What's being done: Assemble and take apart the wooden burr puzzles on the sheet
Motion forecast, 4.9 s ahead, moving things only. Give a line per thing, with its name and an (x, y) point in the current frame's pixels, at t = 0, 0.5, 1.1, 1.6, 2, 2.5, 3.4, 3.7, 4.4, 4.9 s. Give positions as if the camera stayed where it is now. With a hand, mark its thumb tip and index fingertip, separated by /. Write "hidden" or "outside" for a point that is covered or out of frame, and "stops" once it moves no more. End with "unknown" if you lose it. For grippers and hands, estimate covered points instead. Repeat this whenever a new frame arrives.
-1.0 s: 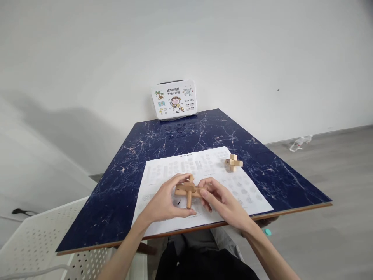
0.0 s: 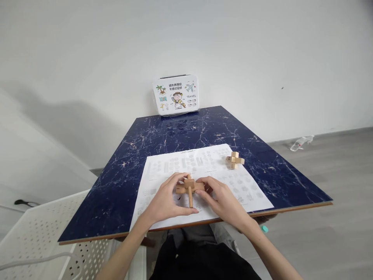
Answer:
brown flat-slat wooden burr puzzle: (189, 187) (183, 182) (180, 180) (179, 180) (181, 175) (177, 172) (200, 181) (201, 181) (211, 155) (216, 153)
left hand: (199, 213)/(191, 176) (186, 202)/(184, 170) (178, 198)/(183, 167) (180, 199)/(184, 167) (169, 183)/(176, 165) (183, 174)/(180, 183) (203, 190)/(200, 192) (202, 191)/(201, 173) (214, 156)/(209, 146) (184, 157)/(184, 145)
right hand: (199, 190)/(196, 186) (195, 189)/(194, 188) (201, 182)/(200, 180) (190, 185)/(185, 185) (193, 179)/(190, 179) (187, 178)/(187, 184) (207, 172)/(205, 173) (215, 181)/(211, 177) (218, 181)/(214, 179) (218, 182)/(214, 181)

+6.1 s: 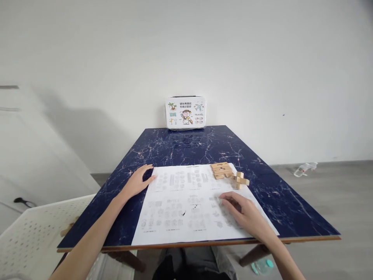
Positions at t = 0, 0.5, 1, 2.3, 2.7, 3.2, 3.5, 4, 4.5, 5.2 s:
pale square-bar wooden burr puzzle: (240, 180) (240, 180) (229, 178) (188, 180) (187, 180) (187, 181) (187, 179) (188, 180) (188, 178) (184, 179)
left hand: (156, 176)/(154, 168) (156, 176)/(156, 167) (158, 174)/(158, 167) (190, 190)/(190, 177) (189, 191)/(190, 177) (190, 192)/(190, 177) (190, 188)/(190, 179) (189, 186)/(192, 183) (188, 182)/(191, 176) (189, 180)/(192, 176)
right hand: (224, 200)/(220, 200) (245, 188)/(244, 182) (231, 181)/(232, 180) (193, 183)/(192, 182) (193, 183)/(192, 182) (193, 184)/(191, 182) (195, 182)/(192, 180) (195, 181)/(190, 180) (196, 180)/(189, 174) (193, 184)/(185, 172)

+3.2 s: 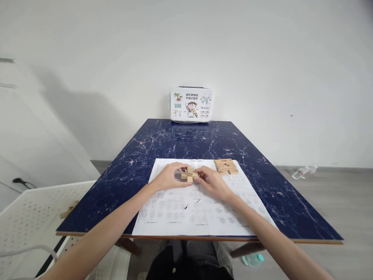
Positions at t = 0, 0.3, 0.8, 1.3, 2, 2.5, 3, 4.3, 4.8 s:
pale square-bar wooden burr puzzle: (189, 174) (190, 172) (190, 173) (191, 172) (187, 171) (188, 173) (190, 164) (194, 171) (196, 167)
left hand: (192, 184)/(193, 170) (193, 181)/(193, 172) (193, 179)/(195, 176) (192, 174)/(194, 169) (192, 173)/(195, 169) (189, 167)/(191, 171) (183, 158)/(185, 161) (192, 168)/(189, 174) (188, 163)/(187, 166)
right hand: (196, 177)/(194, 175) (198, 175)/(195, 174) (199, 175)/(194, 173) (200, 173)/(193, 167) (196, 177)/(189, 164) (196, 176)/(192, 169) (202, 173)/(200, 168) (192, 181)/(192, 166) (196, 175)/(198, 163)

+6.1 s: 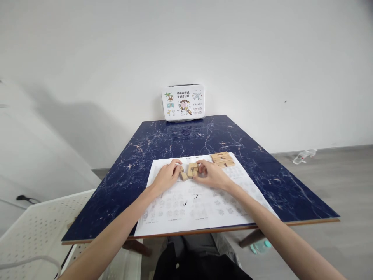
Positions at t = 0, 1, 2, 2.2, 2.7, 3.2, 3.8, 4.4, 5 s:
brown flat-slat wooden burr puzzle: (223, 159) (223, 159) (223, 159) (223, 159) (223, 159) (223, 159) (223, 159) (217, 161) (211, 161)
pale square-bar wooden burr puzzle: (191, 170) (193, 171) (194, 170) (195, 169) (206, 154) (183, 167) (164, 169) (156, 167) (156, 167)
left hand: (181, 166)/(183, 166) (184, 168)/(187, 165) (183, 168)/(186, 164) (182, 168)/(185, 165) (154, 160)/(156, 160) (145, 162)/(148, 162) stops
right hand: (196, 177)/(195, 166) (188, 180)/(186, 163) (189, 179)/(191, 162) (190, 179)/(191, 162) (202, 162)/(204, 146) (182, 177)/(182, 159) (161, 178)/(163, 162) (210, 170)/(212, 157) (204, 164)/(207, 154)

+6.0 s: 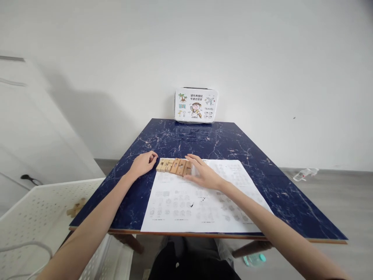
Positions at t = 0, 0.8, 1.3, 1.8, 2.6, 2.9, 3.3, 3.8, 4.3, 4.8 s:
left hand: (156, 158)/(157, 159) (193, 196)/(192, 170) (194, 194)/(193, 170) (196, 192)/(194, 170) (168, 176)/(167, 161) (168, 173)/(170, 154) (170, 174)/(173, 159) (169, 173)/(170, 159) stops
right hand: (185, 178)/(184, 157) (241, 204)/(235, 187) (241, 202)/(235, 188) stops

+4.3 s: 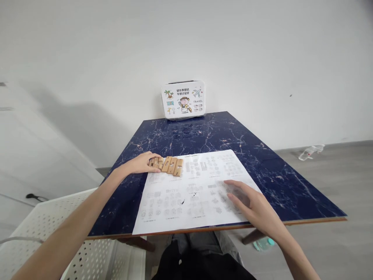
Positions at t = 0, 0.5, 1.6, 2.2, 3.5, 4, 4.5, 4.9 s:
pale square-bar wooden burr puzzle: (156, 163) (156, 164) (156, 163) (155, 163) (199, 182) (201, 182) stops
left hand: (161, 172)/(162, 159) (160, 172)/(160, 158) (161, 171)/(161, 159) (160, 171)/(160, 158) (203, 195)/(198, 173) (183, 192)/(182, 180) (174, 185)/(173, 187) (170, 185)/(173, 181)
right hand: (231, 193)/(225, 183) (230, 194)/(226, 183) (230, 194)/(226, 185) (230, 194)/(226, 185) (229, 193)/(223, 183) (207, 189)/(205, 180) (209, 187)/(207, 181) (210, 185)/(208, 181)

